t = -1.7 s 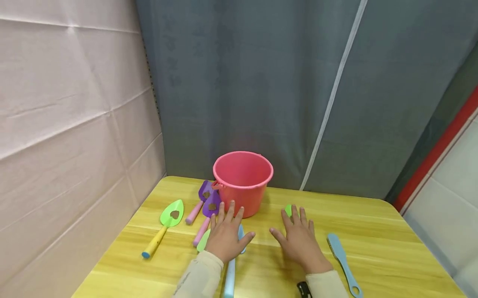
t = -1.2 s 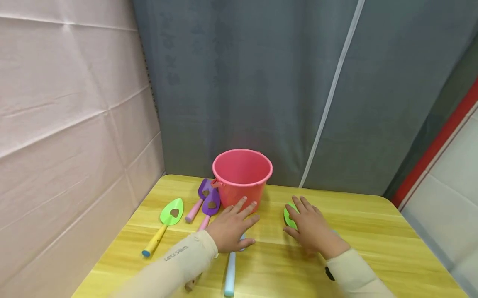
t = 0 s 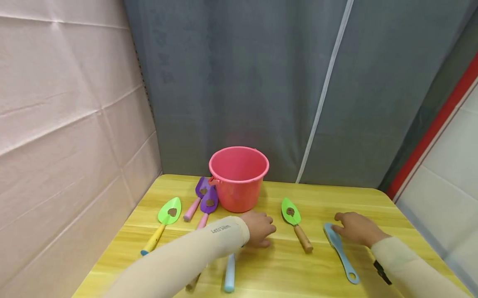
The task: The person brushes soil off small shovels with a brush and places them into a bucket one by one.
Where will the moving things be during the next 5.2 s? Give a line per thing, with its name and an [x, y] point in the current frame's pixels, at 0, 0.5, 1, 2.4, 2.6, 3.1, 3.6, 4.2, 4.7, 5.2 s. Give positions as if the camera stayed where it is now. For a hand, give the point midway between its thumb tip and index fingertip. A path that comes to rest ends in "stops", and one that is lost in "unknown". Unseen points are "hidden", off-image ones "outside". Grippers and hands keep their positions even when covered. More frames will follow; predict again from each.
green shovel with light wooden handle: [296, 224] [296, 224] [294, 220] [289, 223] [290, 223] [286, 216] [269, 211] [257, 218] [259, 224] [260, 225]
blue brush: [341, 252] [341, 252] [341, 252] [345, 250] [346, 250] [343, 228] [342, 220] [327, 220] [287, 228] [285, 230]
rounded brown soil clump: [291, 211] [291, 211] [291, 211] [295, 214] [295, 215] [294, 208] [280, 204] [267, 211] hidden hidden
left hand: [271, 241] [303, 236] [311, 236] [286, 236] [285, 235] [279, 227] [258, 221] [244, 229] [248, 234] [248, 237]
right hand: [335, 227] [338, 237] [340, 238] [343, 253] [345, 252] [343, 232] [342, 226] [325, 225] [286, 234] [283, 237]

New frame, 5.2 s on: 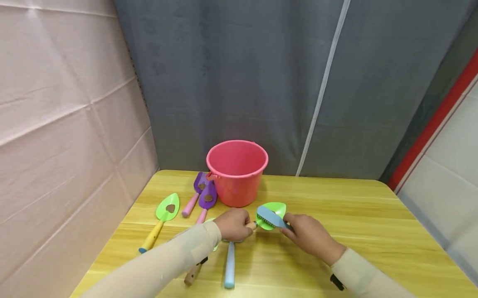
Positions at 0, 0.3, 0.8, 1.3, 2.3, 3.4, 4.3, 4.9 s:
blue brush: [285, 226] [285, 224] [287, 224] [287, 225] [300, 223] [280, 228] [297, 220] [290, 220]
right hand: [283, 232] [283, 231] [285, 230] [285, 231] [300, 228] [280, 234] [296, 225] [288, 224]

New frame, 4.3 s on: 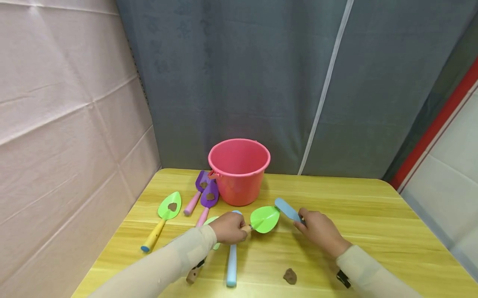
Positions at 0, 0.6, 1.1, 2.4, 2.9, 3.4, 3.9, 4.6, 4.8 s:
blue brush: [300, 219] [292, 218] [283, 222] [279, 224] [295, 216] [287, 217] [280, 223] [301, 211] [304, 212]
right hand: [298, 224] [291, 223] [282, 227] [278, 230] [293, 220] [285, 222] [279, 229] [299, 216] [302, 217]

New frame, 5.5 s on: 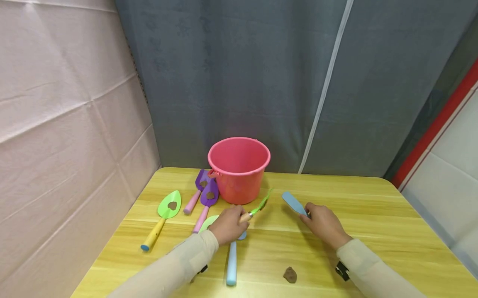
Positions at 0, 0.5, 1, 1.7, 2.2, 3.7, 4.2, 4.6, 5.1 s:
green shovel with light wooden handle: [253, 213] [254, 213] [254, 217] [260, 213] [257, 217] [255, 219] stops
blue brush: [305, 214] [305, 214] [301, 212] [273, 227] [279, 223] [282, 222] [289, 219] [300, 215] [283, 219]
oblong brown soil clump: [264, 204] [264, 201] [263, 206] [266, 207] [268, 205] hidden [268, 212] [272, 232] [278, 260]
left hand: [246, 223] [248, 225] [247, 232] [249, 232] stops
right hand: [304, 218] [304, 218] [298, 216] [272, 233] [277, 229] [280, 228] [287, 224] [297, 219] [281, 224]

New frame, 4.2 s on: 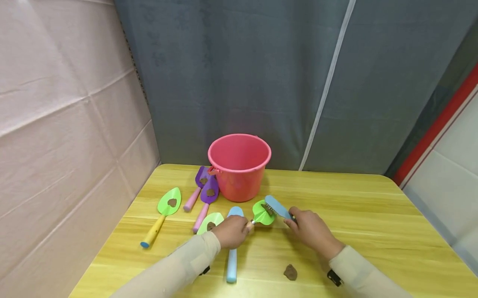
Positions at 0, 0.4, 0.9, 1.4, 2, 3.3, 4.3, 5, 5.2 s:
blue brush: [290, 217] [301, 213] [283, 217] [286, 214] [302, 208] [299, 206] [299, 209] [279, 216] [279, 215]
oblong brown soil clump: [268, 209] [273, 230] [279, 258] stops
left hand: [249, 233] [247, 232] [250, 232] [251, 232] [250, 231] [251, 230] [252, 231] [256, 225] [257, 224]
right hand: [288, 222] [298, 216] [281, 222] [285, 220] [298, 213] [295, 211] [295, 213] [277, 222] [277, 222]

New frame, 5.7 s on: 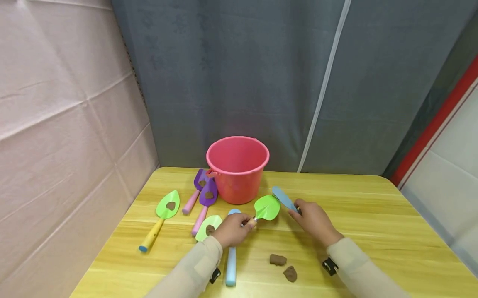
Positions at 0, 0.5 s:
blue brush: [295, 209] [305, 209]
right hand: [292, 213] [302, 213]

